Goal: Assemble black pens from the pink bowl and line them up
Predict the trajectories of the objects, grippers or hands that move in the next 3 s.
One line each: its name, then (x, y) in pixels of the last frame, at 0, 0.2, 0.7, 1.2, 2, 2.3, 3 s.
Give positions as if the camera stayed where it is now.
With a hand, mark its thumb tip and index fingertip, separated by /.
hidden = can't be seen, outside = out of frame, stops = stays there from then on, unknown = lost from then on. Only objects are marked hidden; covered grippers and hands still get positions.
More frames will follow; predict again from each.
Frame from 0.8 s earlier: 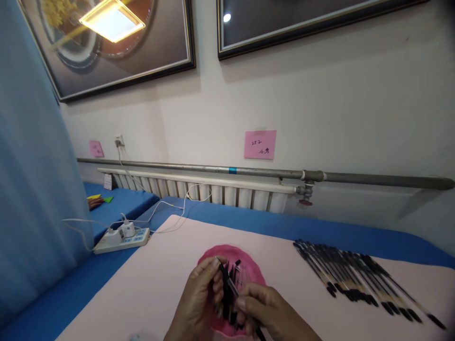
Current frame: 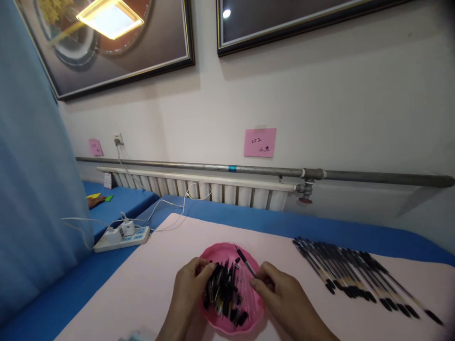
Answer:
clear pen barrel with black end: (256, 278) (252, 288) (244, 305) (249, 295) (258, 283) (249, 305) (261, 269)
black pen grip tip: (241, 255) (236, 257) (229, 277) (204, 263) hidden hidden hidden
thin black ink refill: hidden hidden hidden (215, 268) (220, 248) (200, 255) (223, 271)
left hand: (213, 262)/(212, 272) (214, 257)/(216, 269) (227, 261)/(227, 275) (205, 250)/(197, 270) (215, 257)/(217, 268) (205, 249)/(207, 261) (223, 268)/(224, 279)
right hand: (251, 278)/(262, 287) (247, 283)/(257, 296) (238, 297)/(244, 309) (252, 292)/(256, 308) (255, 278)/(256, 292) (249, 301)/(254, 315) (258, 263)/(261, 273)

